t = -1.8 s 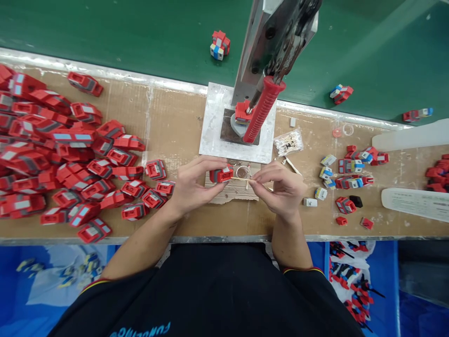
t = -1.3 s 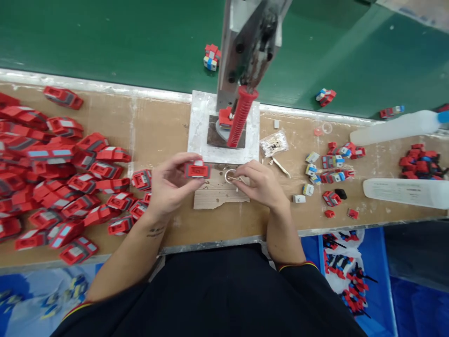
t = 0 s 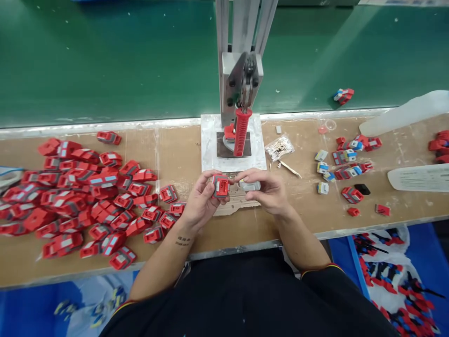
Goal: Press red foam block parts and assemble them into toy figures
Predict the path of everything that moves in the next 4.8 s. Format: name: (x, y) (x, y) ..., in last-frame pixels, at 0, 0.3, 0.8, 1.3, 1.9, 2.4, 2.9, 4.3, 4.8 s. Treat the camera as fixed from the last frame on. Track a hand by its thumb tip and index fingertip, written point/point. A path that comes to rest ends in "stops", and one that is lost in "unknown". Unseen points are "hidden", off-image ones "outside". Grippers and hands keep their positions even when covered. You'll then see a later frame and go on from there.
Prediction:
red toy block with windows: (222, 187) (221, 186) (221, 186) (218, 185) (215, 186) (223, 207) (222, 207) (227, 144) (218, 146)
gray, yellow and blue toy part: (250, 185) (240, 177) (230, 188) (228, 194) (223, 198) (226, 221) (225, 222) (226, 159) (211, 161)
red-handled press lever: (241, 132) (241, 132) (241, 132) (241, 132) (241, 132) (241, 132) (241, 132) (246, 143) (257, 72)
left hand: (213, 183)/(218, 176) (215, 183)/(218, 175) (222, 186)/(214, 182) (232, 202)/(221, 178) (231, 210)/(221, 174) (233, 237)/(228, 197) (234, 239)/(227, 199) (226, 168)/(232, 148) (212, 176)/(221, 148)
right hand: (241, 200)/(238, 186) (243, 190)/(233, 178) (229, 197)/(224, 183) (226, 202)/(226, 197) (230, 202)/(224, 198) (233, 238)/(222, 188) (230, 236)/(222, 195) (250, 183)/(227, 164) unknown

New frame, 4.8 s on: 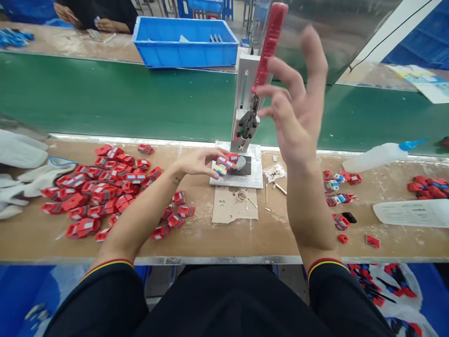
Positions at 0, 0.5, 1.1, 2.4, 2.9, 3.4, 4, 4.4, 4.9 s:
red toy block with windows: (227, 160) (235, 176) (226, 159) (238, 154) stops
gray, yellow and blue toy part: (221, 169) (225, 187) (221, 170) hidden hidden hidden hidden hidden hidden
assembled red toy figure: (234, 158) (248, 173) (264, 186) (312, 145) stops
red-handled press lever: (255, 119) (268, 58) (268, 58) (269, 52) (258, 148) (255, 150) (257, 152) (257, 152) (250, 150)
left hand: (219, 180)/(229, 163) (221, 207)/(238, 181) (224, 180)/(224, 158) (237, 163)/(239, 150) stops

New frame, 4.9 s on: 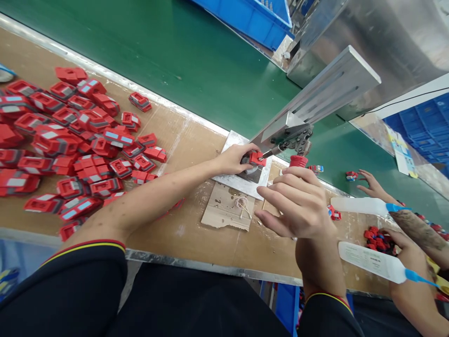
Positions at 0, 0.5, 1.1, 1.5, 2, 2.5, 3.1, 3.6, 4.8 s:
red toy block with windows: hidden hidden (175, 203) (215, 200) (236, 198) (234, 208) (234, 209) (233, 206) (234, 204)
thin wooden glue stick: hidden hidden (246, 212) (243, 209) (251, 207) (252, 209) (245, 208) (260, 208) (243, 212)
red-handled press lever: (297, 175) (272, 166) stops
left hand: (251, 166)/(259, 155) (247, 167)/(258, 158) (170, 203)/(179, 194) (209, 202)/(218, 193) (236, 212)/(233, 192) (238, 221)/(236, 205) (238, 222)/(237, 208) (237, 219)/(236, 205) (236, 214)/(237, 205)
right hand: (250, 202)/(256, 201) (236, 166)/(243, 179) (253, 216)/(253, 210) (245, 211)/(239, 210) (253, 205)/(251, 209) (262, 211)/(262, 213) (251, 210)/(252, 213) (262, 208)/(263, 213) (245, 214)/(251, 217)

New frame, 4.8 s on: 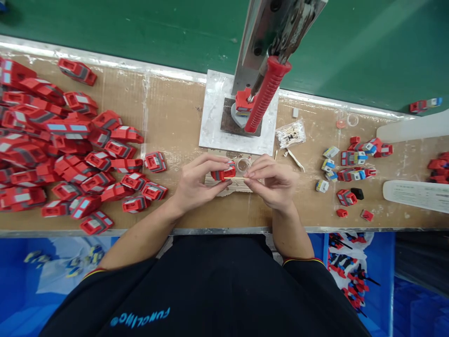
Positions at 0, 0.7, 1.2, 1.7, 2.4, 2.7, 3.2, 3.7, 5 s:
red toy block with windows: (223, 171) (223, 172) (222, 172) (217, 165) (218, 168) (223, 168) (225, 162) (220, 162) (226, 177)
gray, yellow and blue toy part: (328, 165) (328, 165) (328, 165) (331, 163) (338, 160) (279, 159) (242, 164) (235, 170) (230, 194)
thin wooden glue stick: (239, 178) (241, 178) (256, 171) stops
left hand: (234, 180)/(231, 170) (233, 179)/(232, 170) (232, 178)/(231, 169) (226, 175)/(223, 161) (231, 182)/(224, 159) (230, 180)/(226, 160) (224, 174)/(228, 157) (227, 186)/(233, 163) (233, 207)/(230, 168)
right hand: (241, 179)/(246, 182) (244, 178)/(250, 181) (261, 172)/(266, 176) (327, 163)/(325, 157) (348, 165)/(340, 150) (290, 170)/(281, 153) (234, 176)/(241, 168) (226, 180)/(233, 173) (236, 200)/(230, 165)

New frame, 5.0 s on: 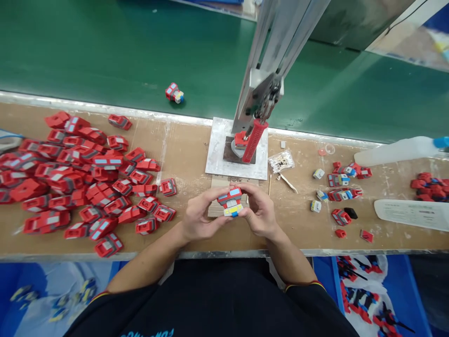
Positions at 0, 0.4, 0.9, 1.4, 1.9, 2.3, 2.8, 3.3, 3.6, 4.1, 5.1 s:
red toy block with windows: (241, 139) (241, 139) (241, 139) (249, 166) (332, 171) hidden hidden (302, 106) (308, 115) stops
gray, yellow and blue toy part: hidden hidden hidden (253, 183) (292, 179) outside outside (372, 114) (315, 111) stops
red toy block with windows: (229, 197) (214, 172) (227, 149) (230, 183) (259, 191) (241, 137) (218, 121) (217, 130) (219, 126) (232, 129) (243, 138)
gray, yellow and blue toy part: (233, 211) (216, 186) (219, 190) (223, 196) (251, 211) (220, 138) (201, 118) (211, 128) (213, 128) (234, 140) hidden
red-handled press lever: (254, 140) (254, 140) (338, 45) outside outside outside outside outside outside outside hidden
left hand: (235, 223)/(232, 189) (221, 192)/(232, 167) (223, 164)/(241, 153) (221, 202)/(244, 176) (240, 218)/(275, 163) (232, 138)/(219, 112) (204, 108)/(202, 112) (216, 125)/(210, 119) (214, 124)/(212, 123) (242, 148)/(226, 125) (244, 148)/(242, 133)
right hand: (238, 216)/(232, 187) (256, 188)/(249, 164) unknown

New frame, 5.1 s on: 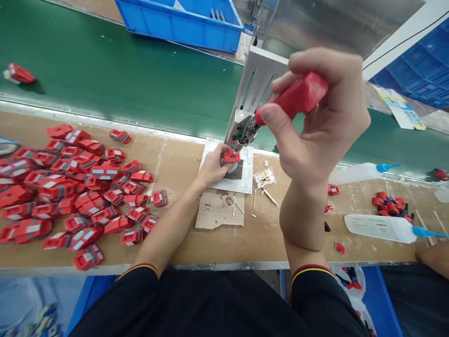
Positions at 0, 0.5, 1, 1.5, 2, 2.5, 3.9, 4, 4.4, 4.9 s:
red toy block with windows: (159, 198) (159, 198) (159, 198) (159, 198) (159, 198) (159, 198) (171, 197) (179, 191) (199, 191) (213, 200)
red-handled press lever: (293, 99) (253, 166) (245, 170) (243, 172) (242, 171) (240, 171) (239, 159) stops
left hand: (232, 165)/(230, 153) (233, 164)/(234, 153) (233, 164)/(234, 152) (232, 164)/(234, 152) (231, 163)/(235, 152) (231, 163)/(234, 152) (175, 205)/(180, 187) (185, 202)/(185, 177) (211, 195)/(204, 180) (218, 208)/(217, 196)
right hand: (266, 105)/(275, 83) (242, 175)/(245, 168) (237, 182)/(238, 178) (242, 186)/(235, 183) (240, 180)/(254, 174) (235, 180)/(254, 176) (234, 207)/(231, 208) (233, 203)/(229, 205) (229, 202)/(227, 207) (243, 204)/(245, 209)

